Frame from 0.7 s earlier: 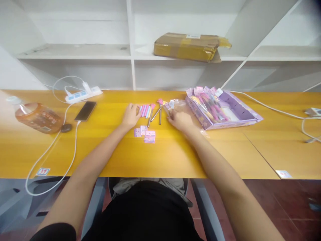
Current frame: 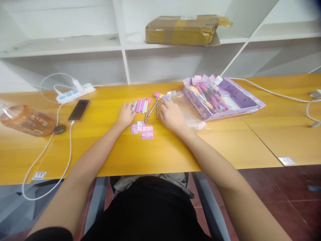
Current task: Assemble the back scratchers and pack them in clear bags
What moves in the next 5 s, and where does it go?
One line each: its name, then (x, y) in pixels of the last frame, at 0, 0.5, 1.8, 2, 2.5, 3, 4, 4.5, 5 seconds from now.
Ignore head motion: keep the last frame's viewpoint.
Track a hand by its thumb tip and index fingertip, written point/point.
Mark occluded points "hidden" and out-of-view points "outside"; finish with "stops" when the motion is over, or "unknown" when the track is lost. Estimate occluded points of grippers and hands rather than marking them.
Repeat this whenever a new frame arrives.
light blue handle grip: (134, 107) (130, 104) (131, 105) (131, 105) (132, 103) (149, 160) (149, 163) (150, 163) (150, 166)
blue claw telescopic back scratcher: (171, 100) (171, 100) (174, 106) (175, 105) (183, 101) (194, 173) (187, 171) (188, 168) (187, 168)
left hand: (134, 111)/(135, 107) (129, 109)/(130, 104) (129, 109)/(131, 105) (129, 109)/(131, 106) (130, 107)/(132, 110) (146, 164)/(153, 156) (147, 167)/(156, 159) (148, 167)/(156, 161) (148, 169)/(156, 163)
right hand: (162, 111)/(160, 110) (174, 110)/(175, 109) (175, 110)/(180, 110) (174, 111)/(179, 112) (181, 107)/(184, 110) (189, 154)/(177, 159) (186, 155)/(176, 162) (186, 151)/(178, 159) (185, 152)/(176, 160)

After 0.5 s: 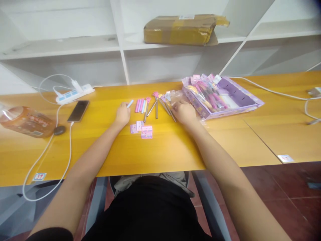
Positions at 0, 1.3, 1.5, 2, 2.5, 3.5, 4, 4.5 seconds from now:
light blue handle grip: (129, 104) (130, 105) (130, 105) (131, 103) (148, 159) (148, 162) (149, 163) (149, 165)
blue claw telescopic back scratcher: (171, 102) (172, 105) (173, 105) (181, 100) (191, 169) (185, 169) (186, 165) (184, 166)
left hand: (128, 110)/(129, 105) (128, 109)/(130, 105) (128, 109)/(130, 106) (129, 107)/(131, 111) (145, 163)/(152, 155) (147, 166)/(156, 159) (147, 167)/(156, 161) (148, 168)/(156, 162)
right hand: (173, 109)/(174, 109) (173, 109)/(179, 109) (173, 111)/(178, 112) (180, 106)/(183, 109) (188, 153)/(176, 158) (184, 154)/(175, 161) (185, 150)/(177, 158) (184, 151)/(175, 159)

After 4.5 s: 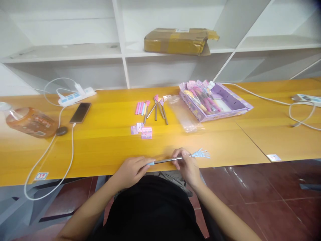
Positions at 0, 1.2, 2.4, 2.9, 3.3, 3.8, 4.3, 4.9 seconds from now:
light blue handle grip: (149, 164) (149, 164) (148, 167) (148, 167) (147, 166) (144, 166) (143, 168) (142, 170)
blue claw telescopic back scratcher: (182, 157) (182, 160) (180, 166) (179, 165) (177, 163) (173, 164) (167, 168) (162, 170)
left hand: (148, 166)/(156, 161) (149, 167)/(156, 162) (149, 169)/(154, 165) (149, 170)/(155, 164) (149, 169)/(154, 164) (147, 168)/(151, 164) (146, 169)/(150, 166) (146, 171)/(150, 168)
right hand: (182, 150)/(174, 157) (182, 155)/(174, 160) (175, 161)/(166, 166) (188, 157)/(178, 156) (200, 153)/(192, 155) (192, 154)/(188, 161) (184, 159)/(178, 165) (176, 162)/(170, 168)

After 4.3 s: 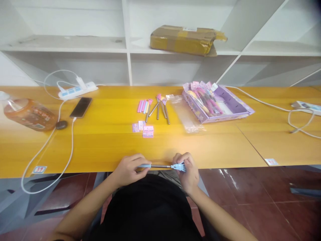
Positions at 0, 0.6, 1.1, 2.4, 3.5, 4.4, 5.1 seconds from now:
light blue handle grip: (144, 166) (143, 168) (143, 163) (124, 169) (77, 151) (135, 154) (142, 156)
blue claw telescopic back scratcher: (168, 167) (163, 169) (163, 162) (157, 171) (163, 154) (167, 152) (157, 156)
left hand: (147, 167)/(151, 165) (147, 169)/(151, 167) (148, 166)/(152, 163) (144, 167)/(145, 172) (97, 147)/(97, 152) (124, 152)/(127, 156) (134, 155)/(136, 158)
right hand: (185, 159)/(179, 164) (177, 162)/(171, 167) (173, 163)/(168, 157) (174, 172)/(162, 169) (228, 160)/(223, 153) (197, 154)/(192, 150) (171, 159)/(166, 156)

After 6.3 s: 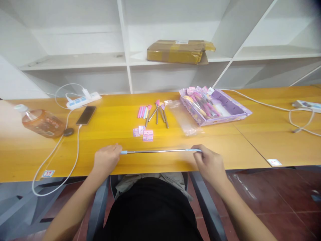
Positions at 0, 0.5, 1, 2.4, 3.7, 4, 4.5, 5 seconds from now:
light blue handle grip: (121, 153) (101, 154) (107, 154) (143, 157) hidden (121, 152) (102, 158) (102, 159)
blue claw telescopic back scratcher: (163, 151) (169, 152) (170, 152) (157, 157) (161, 152) (165, 150) (166, 155) (167, 155)
left hand: (115, 149)/(116, 153) (97, 150)/(97, 156) (103, 152)/(105, 155) (138, 157)/(139, 160) unknown
right hand: (197, 152)/(192, 150) (231, 152)/(225, 151) (229, 151)/(226, 151) (169, 158)/(167, 159) (179, 152)/(177, 153) (207, 150)/(202, 149) (226, 155)/(222, 154) (225, 154)/(222, 153)

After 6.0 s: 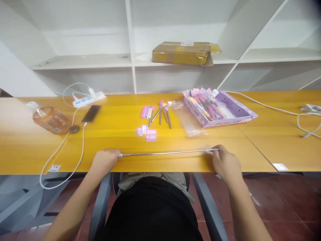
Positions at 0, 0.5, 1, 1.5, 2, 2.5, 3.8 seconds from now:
light blue handle grip: (118, 155) (133, 156) (147, 157) (142, 155) (142, 154) (146, 152) (146, 149)
blue claw telescopic back scratcher: (169, 153) (167, 152) (160, 156) (156, 155) (157, 154) (161, 150) (160, 145)
right hand: (215, 151)/(213, 151) (184, 152)/(185, 154) (173, 156)/(173, 160) (169, 159)/(167, 158) (170, 157)/(168, 158) (174, 150)/(176, 150) (198, 140)/(196, 139)

